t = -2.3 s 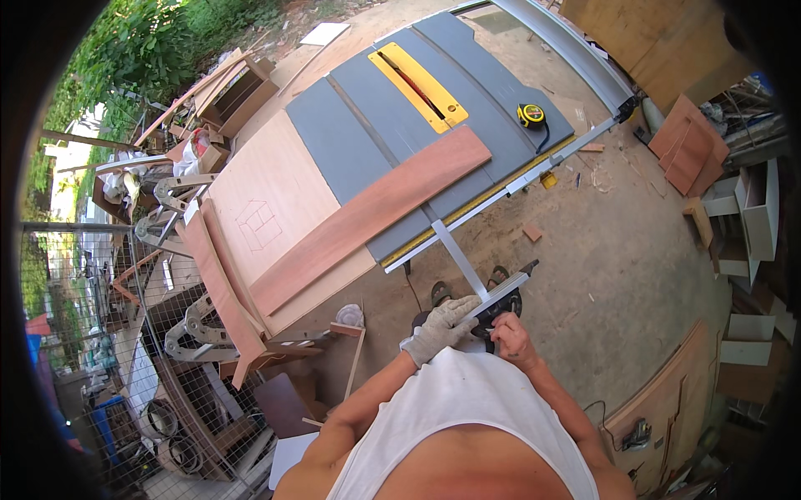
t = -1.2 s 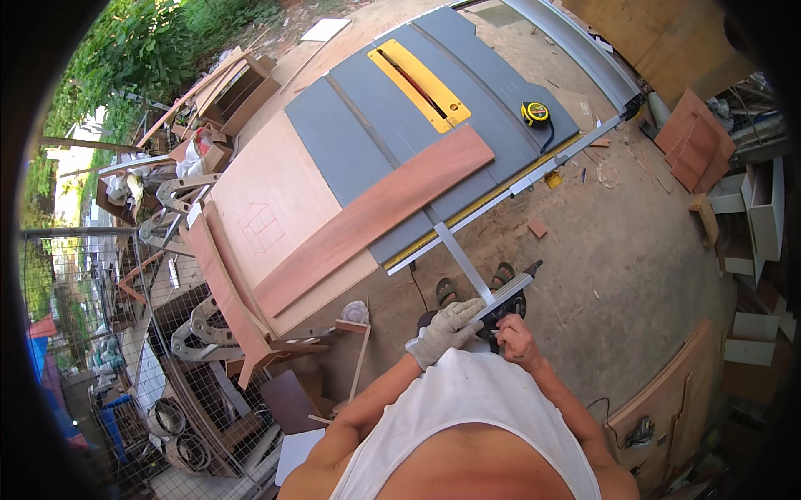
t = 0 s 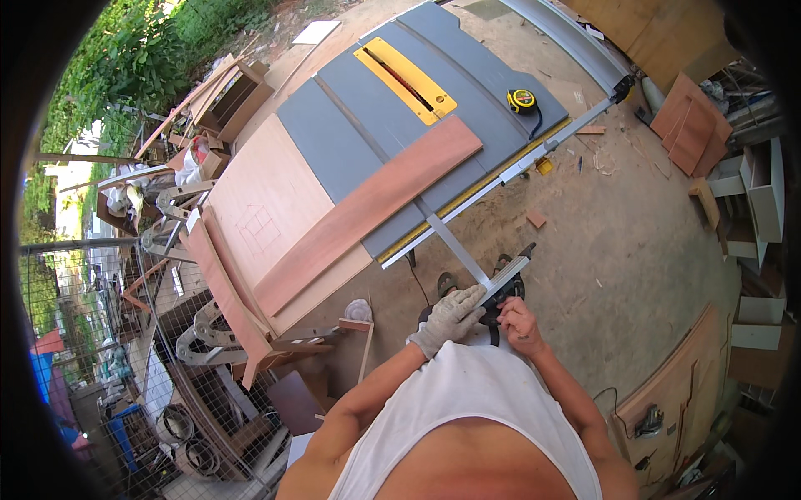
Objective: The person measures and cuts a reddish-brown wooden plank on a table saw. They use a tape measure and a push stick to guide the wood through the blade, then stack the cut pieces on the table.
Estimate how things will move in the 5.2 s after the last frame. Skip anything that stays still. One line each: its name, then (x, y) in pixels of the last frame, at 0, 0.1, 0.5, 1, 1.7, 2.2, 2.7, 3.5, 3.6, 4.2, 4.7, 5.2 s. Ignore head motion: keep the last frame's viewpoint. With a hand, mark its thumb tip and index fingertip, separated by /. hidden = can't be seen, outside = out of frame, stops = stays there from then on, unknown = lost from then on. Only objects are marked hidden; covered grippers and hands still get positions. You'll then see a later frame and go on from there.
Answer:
black miter gauge with silver bar and yellow knob: (496, 296) (494, 297) (494, 298) (493, 298) (494, 292) (458, 253) (447, 240) (422, 207) (419, 208) (424, 207) (424, 207) (428, 220)
long reddish-brown wooden plank: (368, 209) (368, 209) (368, 209) (368, 209) (368, 209) (368, 209) (352, 204) (352, 209) (352, 210) (363, 209) (359, 209) (368, 214)
left hand: (478, 314)/(482, 291) (475, 315)/(479, 292) (474, 317)/(478, 294) (470, 318)/(475, 295) (470, 314)/(474, 291) (432, 267)/(428, 247) (366, 228)/(373, 189) (360, 247)/(364, 204) (359, 254)/(352, 201) (355, 265)/(348, 215) (362, 263)/(360, 211) (389, 248)/(379, 195)
right hand: (500, 323)/(507, 328) (498, 325)/(505, 330) (496, 325)/(503, 330) (493, 326)/(500, 332) (495, 324)/(496, 328) (460, 283)/(451, 275) (452, 267)/(451, 249) (426, 229)/(429, 201) (429, 218)/(438, 185) (455, 197)/(460, 176) (468, 190)/(466, 174) (422, 235)/(377, 198)

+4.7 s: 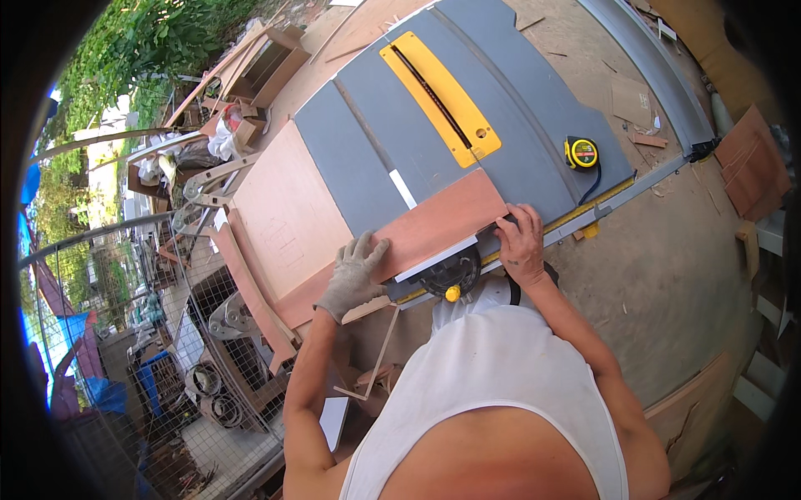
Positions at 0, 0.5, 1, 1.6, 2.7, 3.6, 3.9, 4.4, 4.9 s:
black miter gauge with silver bar and yellow knob: (444, 270) (448, 275) (440, 275) (417, 244) (417, 249) (423, 239) (423, 249) (419, 245) (418, 237)
long reddish-brown wooden plank: (379, 254) (386, 261) (386, 252) (372, 215) (380, 207) (382, 204) (385, 207) (379, 204) (378, 203)
left hand: (383, 293)/(384, 241) (410, 285)/(404, 228) (409, 280)/(397, 229) (388, 253)/(379, 199) (386, 269)/(380, 212) (390, 278)/(388, 218) (391, 271)/(385, 219) (386, 257)/(381, 204) (379, 256)/(373, 202)
right hand: (500, 235)/(499, 221) (443, 280)/(401, 234) (416, 280)/(398, 225) (399, 252)/(383, 197) (398, 254)/(383, 204) (400, 255)/(385, 208) (405, 257)/(388, 206) (397, 245)/(387, 200) (380, 243)/(375, 198)

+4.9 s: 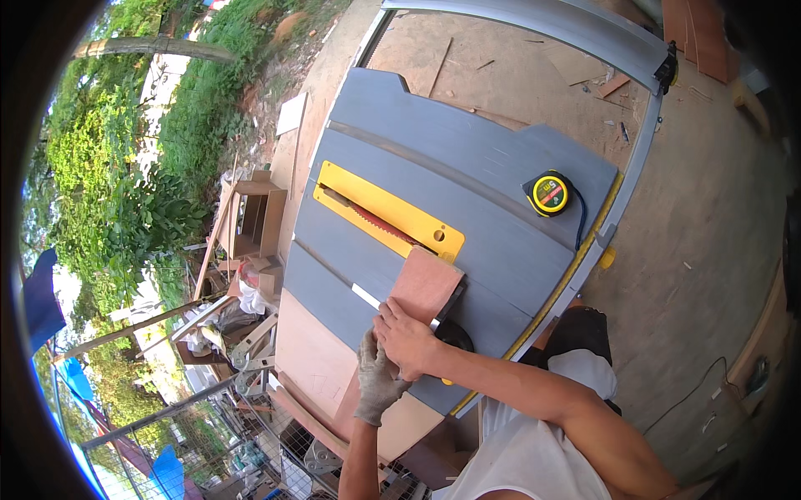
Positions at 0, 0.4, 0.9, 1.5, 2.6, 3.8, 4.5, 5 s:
black miter gauge with silver bar and yellow knob: (441, 346) (440, 345) (446, 359) (445, 360) (442, 360) (441, 358) (431, 362) (431, 362)
long reddish-brown wooden plank: (384, 340) (385, 338) (399, 352) (401, 349) (399, 353) (397, 348) (397, 348) (385, 346)
yellow and black tape measure: (548, 194) (548, 194) (548, 194) (548, 194) (548, 194) (548, 194) (548, 194) (506, 256)
left hand: (416, 374)/(387, 330) (415, 375)/(390, 330) (428, 373)/(398, 330) (428, 372)/(398, 330) (430, 382)/(404, 339) (425, 375)/(399, 336) (421, 363)/(397, 325) (429, 333)/(406, 296)
right hand: (409, 366)/(386, 327) (410, 365)/(392, 330) (432, 361)/(400, 320) (437, 366)/(400, 318) (435, 375)/(403, 329) (425, 363)/(400, 325) (452, 307)/(431, 269) (514, 259)/(497, 216)

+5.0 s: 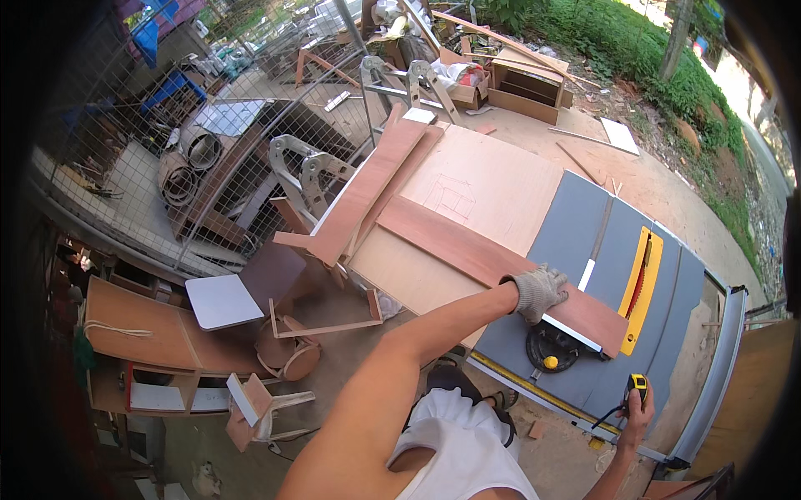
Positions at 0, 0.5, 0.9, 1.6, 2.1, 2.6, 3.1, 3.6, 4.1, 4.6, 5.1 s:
black miter gauge with silver bar and yellow knob: (557, 345) (557, 345) (558, 351) (556, 344) (562, 337) (573, 346) (575, 349) (561, 345) (550, 345) (541, 339) (540, 346)
long reddish-brown wooden plank: (507, 267) (518, 278) (516, 284) (504, 267) (505, 262) (521, 266) (507, 263) (505, 271) (520, 283) (534, 288) (529, 290)
yellow and black tape measure: (637, 387) (461, 193) (454, 198) (454, 198) (430, 190) (382, 242) (376, 246) stops
left hand: (532, 316)/(562, 293) (565, 318)/(578, 301) (550, 323)/(575, 302) (536, 315)/(566, 292) (459, 196)/(452, 182) (420, 251)/(413, 238) (452, 252)/(471, 225) (498, 304)/(521, 258) (523, 329)/(554, 281) stops
right hand: (627, 390)/(640, 374) (453, 214)/(468, 185) (564, 368)/(587, 308) (562, 350)/(574, 288) (579, 353)/(586, 288) (592, 362)/(602, 295) (595, 366)/(604, 298) (571, 356)/(582, 295) (527, 333)/(560, 290) (515, 322)/(549, 290) (519, 330)/(546, 297)

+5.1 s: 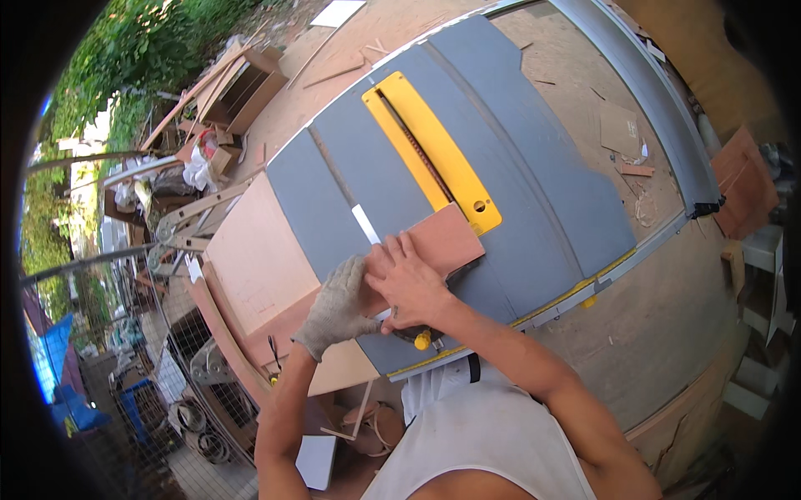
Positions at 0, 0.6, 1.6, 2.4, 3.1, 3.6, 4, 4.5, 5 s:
black miter gauge with silver bar and yellow knob: (413, 321) (423, 275) (440, 258) (428, 301) (423, 302) (427, 291) stops
long reddish-brown wooden plank: (354, 294) (334, 276) (325, 254) (347, 289) (344, 288) (348, 284) (344, 285) (346, 284) (350, 277)
left hand: (386, 328)/(362, 258) (377, 346)/(354, 343) (445, 266)/(443, 256) (468, 300)/(465, 291) (399, 316)/(359, 264) (397, 309)/(372, 243) (397, 305)/(374, 242) (401, 301)/(369, 239) (402, 295)/(370, 238)
right hand: (388, 326)/(377, 272) (405, 279)/(375, 222) (416, 266)/(384, 207) (406, 306)/(383, 247) (399, 303)/(372, 246) (404, 299)/(374, 236) (392, 287)/(377, 230) (387, 262)/(388, 238) (388, 257)/(384, 231)

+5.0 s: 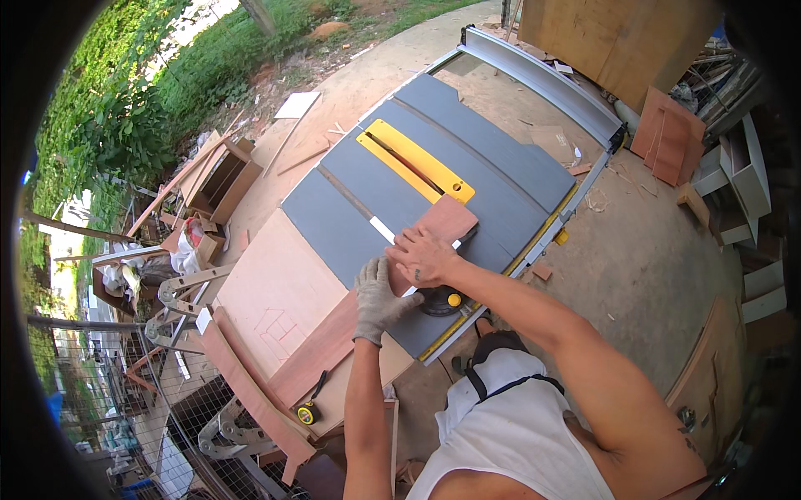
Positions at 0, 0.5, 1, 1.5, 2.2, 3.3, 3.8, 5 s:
black miter gauge with silver bar and yellow knob: (438, 290) (440, 285) (438, 286) (428, 289) (427, 288) (429, 286) (425, 288) (422, 285)
left hand: (419, 299)/(381, 259) (422, 292)/(385, 254) (420, 292)/(383, 252) (412, 297)/(377, 256) (411, 296)/(375, 254) (413, 285)/(381, 254) (411, 285)/(380, 258) (407, 279)/(378, 255)
right hand: (400, 267)/(392, 249) (405, 258)/(390, 241) (402, 258)/(389, 241) (393, 264)/(381, 244) (392, 263)/(379, 241) (391, 260)/(393, 248) (384, 260)/(389, 251) (379, 255)/(383, 245)

